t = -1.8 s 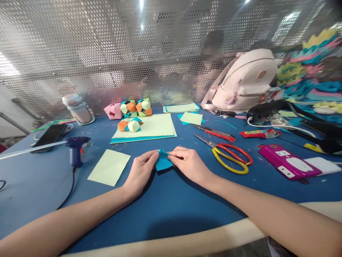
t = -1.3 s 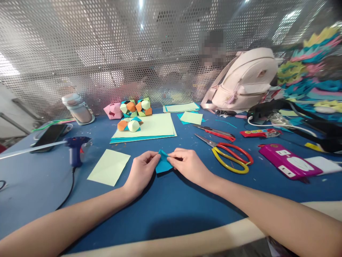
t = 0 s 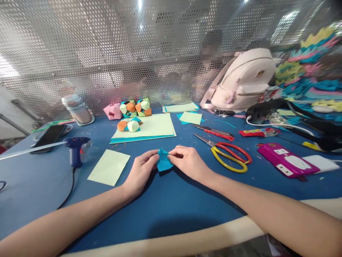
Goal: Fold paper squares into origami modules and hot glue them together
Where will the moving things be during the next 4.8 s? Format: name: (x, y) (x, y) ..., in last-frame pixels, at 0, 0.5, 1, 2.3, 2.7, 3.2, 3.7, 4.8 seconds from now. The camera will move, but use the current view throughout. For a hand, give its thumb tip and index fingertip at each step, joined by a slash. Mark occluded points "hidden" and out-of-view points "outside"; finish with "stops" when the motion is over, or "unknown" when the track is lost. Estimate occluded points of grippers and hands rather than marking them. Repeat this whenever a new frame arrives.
left hand: (162, 154)/(165, 152) (162, 155)/(164, 159) (162, 153)/(169, 154) (163, 154)/(163, 160) (163, 154)/(163, 155) (164, 155)/(165, 156) (166, 157)/(166, 162) (164, 158)/(160, 163)

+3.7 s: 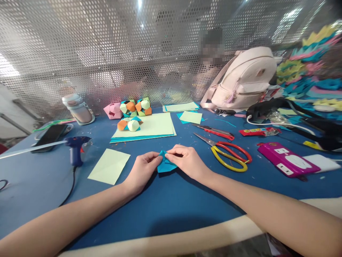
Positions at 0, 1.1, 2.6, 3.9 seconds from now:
left hand: (165, 156)/(166, 161) (164, 157)/(160, 162) (164, 158)/(160, 163) (160, 152)/(160, 155)

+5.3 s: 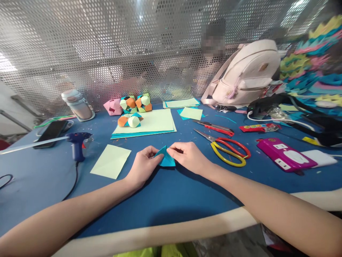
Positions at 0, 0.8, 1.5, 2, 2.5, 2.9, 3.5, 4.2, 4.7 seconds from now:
folded blue origami module: (166, 158) (163, 155) (166, 160) (169, 160) (108, 123) (123, 141) stops
pale green paper square: (111, 161) (111, 161) (111, 161) (111, 161) (143, 159) (168, 158) (166, 163) (168, 164) (168, 166)
left hand: (166, 154)/(161, 157) (164, 154)/(156, 156) (163, 154)/(157, 155) (160, 153)/(152, 154) (103, 119)/(94, 118) (124, 141)/(122, 136) (145, 159)/(148, 154) (151, 151)/(155, 153) (150, 150)/(153, 152)
right hand: (168, 151)/(172, 159) (166, 152)/(174, 161) (172, 141)/(172, 153) (159, 146)/(159, 148) unknown

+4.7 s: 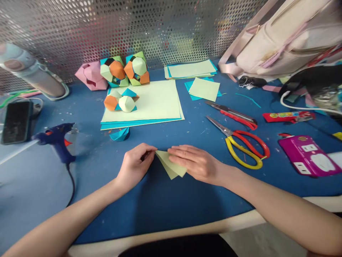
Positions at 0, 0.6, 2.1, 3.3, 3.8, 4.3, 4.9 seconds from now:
pale green paper square: (173, 163) (174, 162) (171, 165) (171, 164) (170, 163) (176, 162) (159, 152)
left hand: (153, 152)/(157, 152) (152, 155)/(158, 151) (155, 163)/(161, 158) (162, 173)/(166, 169) (172, 192)/(172, 180) (173, 194)/(172, 180) (174, 194)/(173, 186)
right hand: (181, 162)/(169, 160) (185, 154)/(172, 148) (179, 168)/(172, 166) (180, 170)/(172, 167) (180, 170)/(172, 167) (202, 160)/(192, 163) (166, 203)/(157, 161)

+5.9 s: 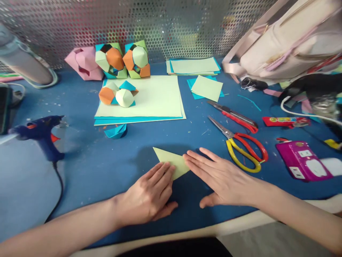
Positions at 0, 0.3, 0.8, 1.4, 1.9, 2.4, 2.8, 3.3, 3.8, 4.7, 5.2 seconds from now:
pale green paper square: (175, 161) (176, 171) (176, 162) (174, 162) (170, 159) (164, 167) (173, 163) (180, 156) (177, 156) (178, 166) (178, 167)
left hand: (176, 203)/(175, 182) (176, 203)/(176, 184) (176, 204)/(174, 184) (177, 202)/(170, 192) (157, 175)/(161, 171) (166, 171)/(163, 148) (163, 169)/(167, 170) (152, 159)/(162, 150) (159, 168)/(168, 165) (157, 159)/(155, 162) (157, 158)/(160, 157)
right hand: (198, 209)/(184, 163) (169, 189)/(155, 154) (206, 204)/(193, 164) (195, 208)/(190, 169) (183, 165)/(176, 161) (182, 173)/(175, 171) (181, 159)/(184, 155) (188, 154)/(194, 158) (186, 150)/(195, 157) (190, 154)/(188, 159) (187, 155)/(179, 158)

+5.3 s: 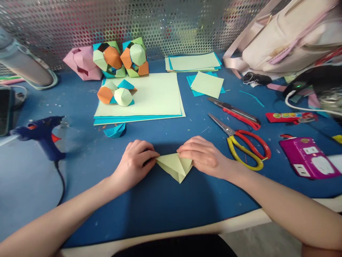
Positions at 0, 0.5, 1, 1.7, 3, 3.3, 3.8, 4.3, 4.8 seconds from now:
pale green paper square: (176, 166) (175, 167) (174, 167) (172, 170) (172, 172) (173, 172) (172, 172) (173, 174) (171, 169)
left hand: (155, 156)/(159, 156) (151, 156)/(155, 160) (149, 156)/(152, 160) (150, 156)/(154, 159) (161, 179)/(168, 178) (163, 186)/(174, 184) (163, 186)/(176, 186) (166, 186)/(177, 186) (166, 190)/(177, 187)
right hand: (188, 154)/(179, 159) (187, 161)/(179, 164) (184, 164)/(176, 163) (180, 170)/(174, 168) (179, 174)/(172, 172) stops

